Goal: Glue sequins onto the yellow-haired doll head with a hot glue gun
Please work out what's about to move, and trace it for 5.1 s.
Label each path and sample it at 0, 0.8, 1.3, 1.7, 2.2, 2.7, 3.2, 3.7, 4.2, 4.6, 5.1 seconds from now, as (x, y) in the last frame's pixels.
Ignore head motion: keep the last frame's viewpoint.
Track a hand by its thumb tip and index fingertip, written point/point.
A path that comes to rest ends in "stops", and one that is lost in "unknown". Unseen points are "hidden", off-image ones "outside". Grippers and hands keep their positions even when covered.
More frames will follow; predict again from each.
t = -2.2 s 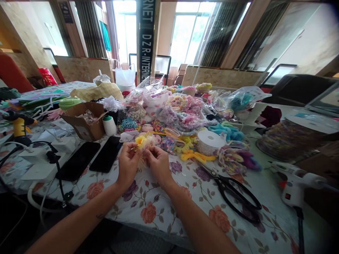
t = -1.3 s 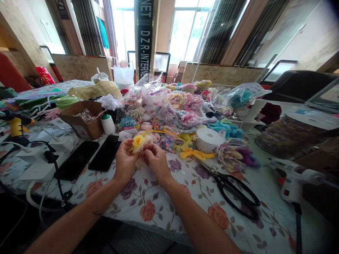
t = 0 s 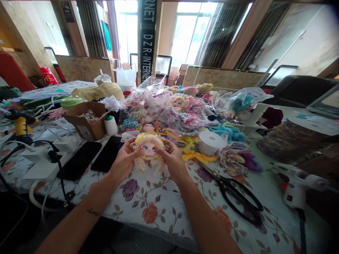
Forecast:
yellow-haired doll head: (148, 148) (147, 148) (134, 139) (131, 141) (136, 149) stops
small sheer white ribbon piece: hidden hidden hidden hidden (174, 160) (174, 160) hidden hidden hidden (187, 163) (184, 162)
left hand: (144, 149)/(138, 138) (141, 145)/(137, 138) (129, 138)/(124, 134) (127, 140)/(122, 136) (135, 145)/(128, 140) (159, 152)/(159, 153) (179, 173)/(180, 176) (178, 167)/(181, 173) (180, 162)/(183, 165) (182, 164)/(184, 165) (182, 164)/(187, 163)
right hand: (156, 146)/(160, 140) (154, 147)/(158, 140) (143, 160)/(143, 153) (176, 147)/(174, 149) (192, 154)/(192, 156) (195, 165)/(192, 165) (192, 169)/(189, 169) (191, 171)/(190, 172) (189, 170)/(189, 171) (191, 163)/(191, 165) (184, 163)/(186, 158)

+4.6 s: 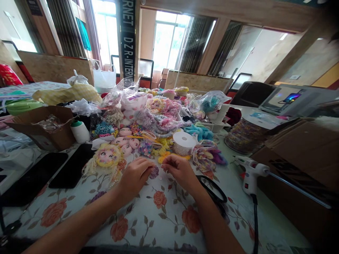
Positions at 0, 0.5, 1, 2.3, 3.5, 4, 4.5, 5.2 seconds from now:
white hot glue gun: (252, 170) (252, 170) (252, 170) (251, 167) (170, 194) stops
small sheer white ribbon piece: (158, 165) (155, 165) (154, 167) (144, 161) stops
left hand: (153, 167)/(156, 168) (153, 167)/(158, 165) (154, 166)/(152, 170) (140, 158)/(138, 161) (143, 161)/(142, 165) stops
right hand: (163, 164)/(163, 166) (154, 166)/(157, 160) (154, 165)/(159, 158) (242, 174)/(244, 181) (158, 201)/(157, 222) (158, 200)/(157, 217) unknown

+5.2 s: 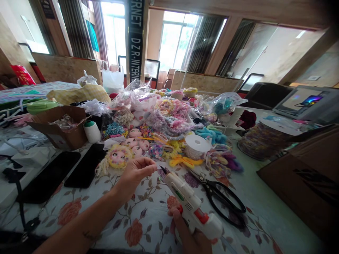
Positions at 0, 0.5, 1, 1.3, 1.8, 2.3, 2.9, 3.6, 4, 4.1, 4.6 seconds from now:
white hot glue gun: (190, 202) (229, 197) (275, 181) (275, 182) stops
small sheer white ribbon piece: (159, 168) (160, 167) (159, 166) (159, 167) (159, 166) (159, 167) (155, 162) (157, 164) stops
left hand: (158, 165)/(156, 169) (157, 164)/(155, 168) (157, 164)/(154, 168) (157, 164)/(155, 168) (156, 163)/(154, 167) (156, 162)/(154, 165) (154, 159)/(153, 161) (156, 162)/(156, 164) stops
right hand: (175, 208)/(174, 231) (214, 197)/(209, 198) (260, 183)/(263, 192) (265, 199)/(275, 203) (175, 183)/(174, 185) (171, 167)/(172, 169) (158, 162)/(159, 162) stops

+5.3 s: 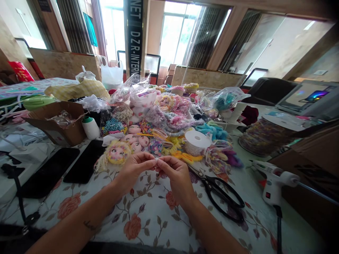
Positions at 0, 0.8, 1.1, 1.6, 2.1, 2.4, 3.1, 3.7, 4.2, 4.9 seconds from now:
white hot glue gun: (274, 179) (274, 179) (274, 179) (274, 179) (274, 179) (274, 179) (274, 179) (262, 190) (186, 194) (181, 195)

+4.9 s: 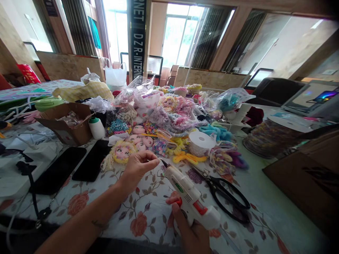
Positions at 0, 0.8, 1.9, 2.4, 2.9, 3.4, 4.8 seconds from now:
white hot glue gun: (188, 194) (187, 194) (187, 194) (189, 195) (296, 184) (290, 181) (289, 182)
left hand: (160, 160)/(158, 162) (161, 161)/(158, 164) (161, 160)/(158, 163) (159, 161)/(158, 164) (160, 161)/(157, 163) (158, 158)/(155, 160) (155, 153)/(153, 156)
right hand: (173, 200)/(170, 205) (173, 201)/(172, 226) (173, 200)/(171, 217) (172, 200)/(169, 195) (274, 186)/(271, 193) (274, 186)/(276, 190) (159, 160)/(160, 163)

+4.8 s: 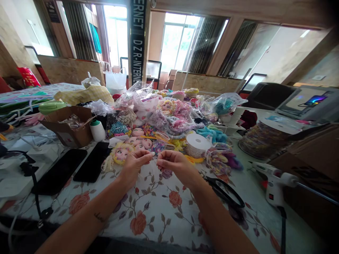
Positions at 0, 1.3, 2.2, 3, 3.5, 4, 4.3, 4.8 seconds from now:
left hand: (154, 154)/(152, 157) (157, 157)/(156, 158) (157, 157)/(157, 158) (158, 158)/(158, 160) (158, 158)/(158, 162) stops

